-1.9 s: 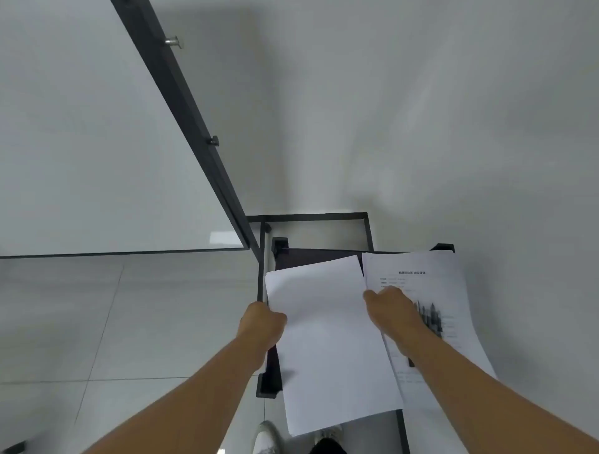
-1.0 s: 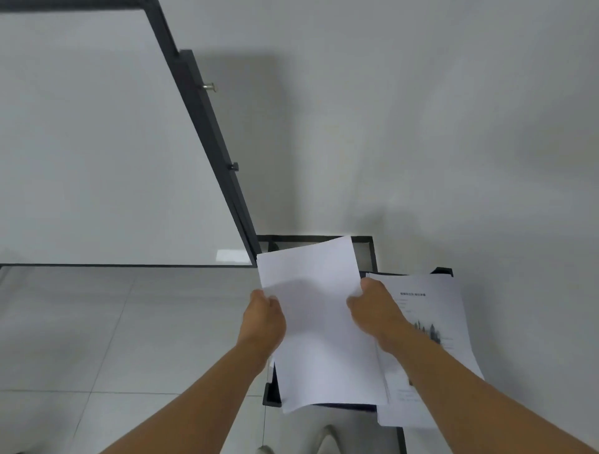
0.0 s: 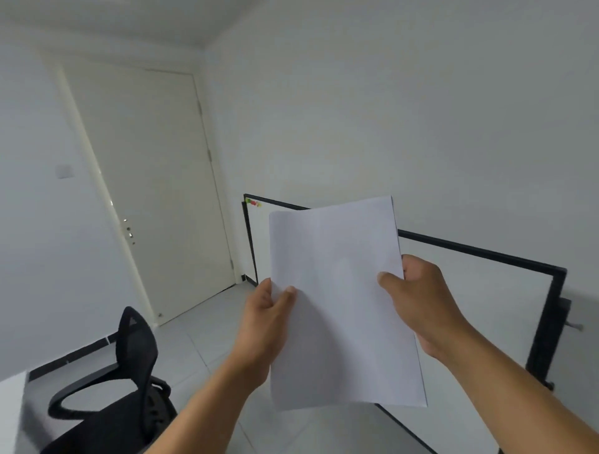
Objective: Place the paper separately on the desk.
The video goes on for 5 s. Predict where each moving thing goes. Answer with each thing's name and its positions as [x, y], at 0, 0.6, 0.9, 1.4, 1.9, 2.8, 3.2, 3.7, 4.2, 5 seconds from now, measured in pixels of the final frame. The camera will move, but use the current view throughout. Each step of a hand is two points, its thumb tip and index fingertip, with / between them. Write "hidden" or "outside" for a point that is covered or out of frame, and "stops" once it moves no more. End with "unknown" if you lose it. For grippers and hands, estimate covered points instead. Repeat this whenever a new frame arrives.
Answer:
stack of white paper: [340, 304] [161, 264] [149, 247] [137, 232] [63, 258] outside outside outside outside outside
left hand: [290, 290]/[296, 292] [109, 265]/[119, 266] [102, 249]/[110, 252] [98, 234]/[104, 235] [21, 268]/[25, 263] outside outside outside outside outside
right hand: [386, 280]/[396, 288] [199, 235]/[194, 238] [179, 221]/[173, 223] [157, 211]/[159, 215] [80, 236]/[79, 238] outside outside outside outside outside

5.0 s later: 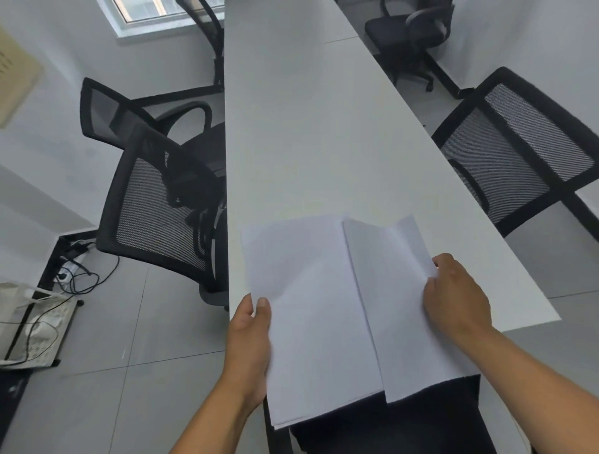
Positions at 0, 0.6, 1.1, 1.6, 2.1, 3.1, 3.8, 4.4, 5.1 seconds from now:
stack of white paper: [307, 318] [320, 302] [333, 319] [342, 324] [367, 312] hidden hidden outside outside
white paper sheet: [407, 307] [416, 303] [414, 301] [313, 191] stops
left hand: [263, 300]/[278, 294] [255, 289]/[272, 277] [267, 302]/[284, 289] [278, 306]/[294, 296] [244, 275]/[275, 255] unknown
right hand: [443, 282]/[438, 273] [441, 287]/[434, 277] [435, 290]/[443, 282] [421, 260]/[400, 297] [455, 288]/[431, 259] unknown

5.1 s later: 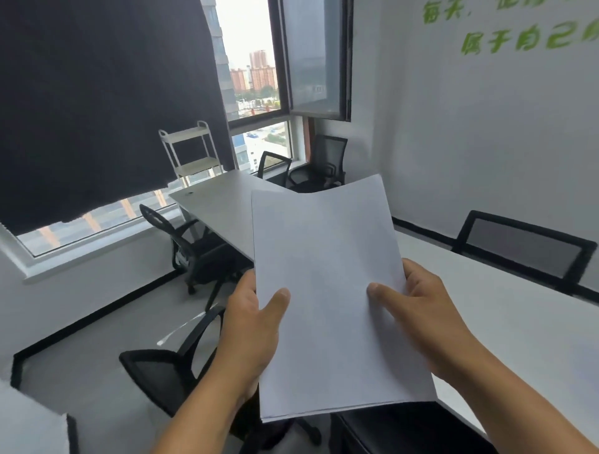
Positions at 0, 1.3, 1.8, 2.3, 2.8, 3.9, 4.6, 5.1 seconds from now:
stack of white paper: [334, 300] [380, 310] [392, 318] [380, 307] [384, 309] [384, 295] [336, 257] [327, 259]
white paper sheet: hidden hidden hidden [438, 353] [452, 366] [444, 340] stops
left hand: [282, 289]/[283, 272] [363, 294]/[367, 292] [369, 294]/[378, 299] [366, 286]/[375, 289] [365, 284]/[373, 287] [362, 274]/[372, 277] [316, 240]/[320, 238] [309, 241]/[317, 243]
right hand: [377, 288]/[368, 274] [409, 316]/[411, 314] [427, 331]/[431, 332] [462, 355]/[464, 360] [479, 370]/[481, 376] [415, 300]/[424, 312] [364, 260]/[365, 262] [363, 267]/[363, 273]

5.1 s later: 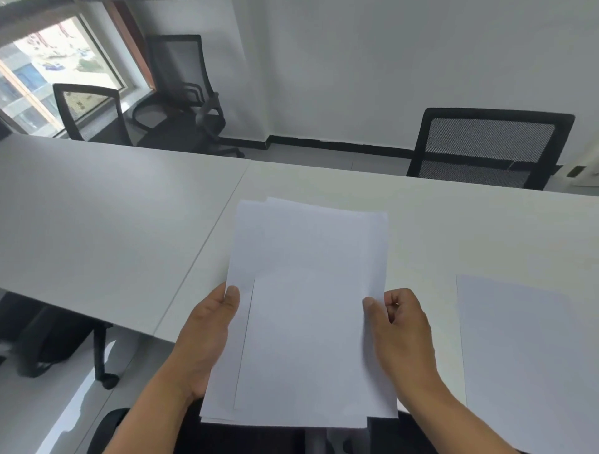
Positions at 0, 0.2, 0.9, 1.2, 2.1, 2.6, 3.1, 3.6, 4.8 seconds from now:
stack of white paper: [295, 314] [283, 312] [256, 313] [269, 319] [303, 325] [308, 315] [302, 305] hidden hidden
white paper sheet: [320, 311] [317, 307] [357, 317] [364, 324] hidden hidden hidden hidden hidden
left hand: [235, 287]/[255, 284] [227, 286]/[248, 283] [196, 282]/[214, 280] [208, 289]/[227, 284] [241, 292]/[260, 286] [242, 288]/[257, 280] [175, 279]/[214, 270] unknown
right hand: [373, 297]/[379, 310] [367, 296]/[372, 307] [379, 311]/[384, 318] [382, 313]/[389, 322] [379, 324]/[390, 327] [392, 274]/[353, 295] [379, 269]/[361, 264] unknown

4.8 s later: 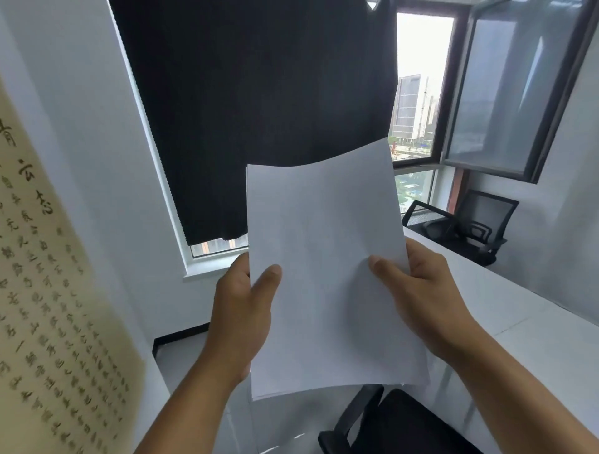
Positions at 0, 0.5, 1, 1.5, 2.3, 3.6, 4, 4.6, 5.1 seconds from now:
stack of white paper: [329, 276] [312, 241] [309, 218] [343, 208] [404, 232] [445, 281] [443, 287] [441, 290] [431, 290]
left hand: [273, 265]/[281, 250] [273, 229]/[280, 222] [287, 208]/[292, 205] [328, 197]/[332, 194] [396, 221]/[400, 221] [435, 271]/[439, 273] [434, 276]/[437, 277] [429, 274]/[425, 279] [426, 274]/[427, 281]
right hand: [378, 257]/[365, 251] [345, 229]/[337, 223] [336, 212]/[330, 207] [367, 205]/[361, 197] [426, 231]/[424, 228] [464, 284]/[464, 286] [467, 297]/[461, 301] [467, 303]/[467, 303] [482, 322]/[479, 322]

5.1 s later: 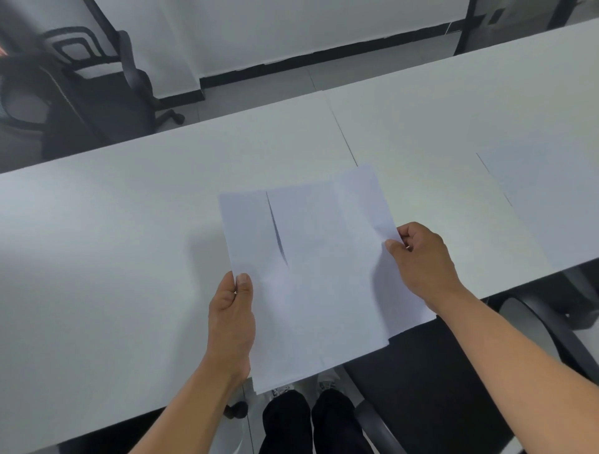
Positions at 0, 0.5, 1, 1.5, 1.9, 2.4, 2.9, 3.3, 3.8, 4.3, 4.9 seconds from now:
stack of white paper: [290, 288] [291, 292] [293, 289] [291, 277] [269, 282] [238, 284] [208, 296] [172, 313] [138, 317] [67, 343] [98, 324]
white paper sheet: [348, 257] [391, 254] [396, 253] [401, 248] stops
white paper sheet: hidden hidden hidden hidden hidden hidden hidden hidden [157, 306] [196, 298] [215, 293]
left hand: [242, 275]/[258, 282] [232, 282]/[253, 281] [234, 277]/[248, 290] [227, 268]/[245, 273] [201, 281]/[223, 282] [167, 283]/[191, 288] [142, 299]/[157, 321] [102, 318]/[123, 311] [48, 330]/[81, 318] [2, 350]/[34, 337] [11, 340]/[38, 327]
right hand: [393, 239]/[392, 244] [433, 235]/[435, 243] [433, 233]/[449, 228] [352, 235]/[356, 259] [317, 251]/[324, 249] [284, 253]/[294, 256] [253, 266]/[262, 270] [222, 275]/[225, 279] [202, 272]/[207, 278] [221, 276]/[226, 285] [221, 284]/[227, 290]

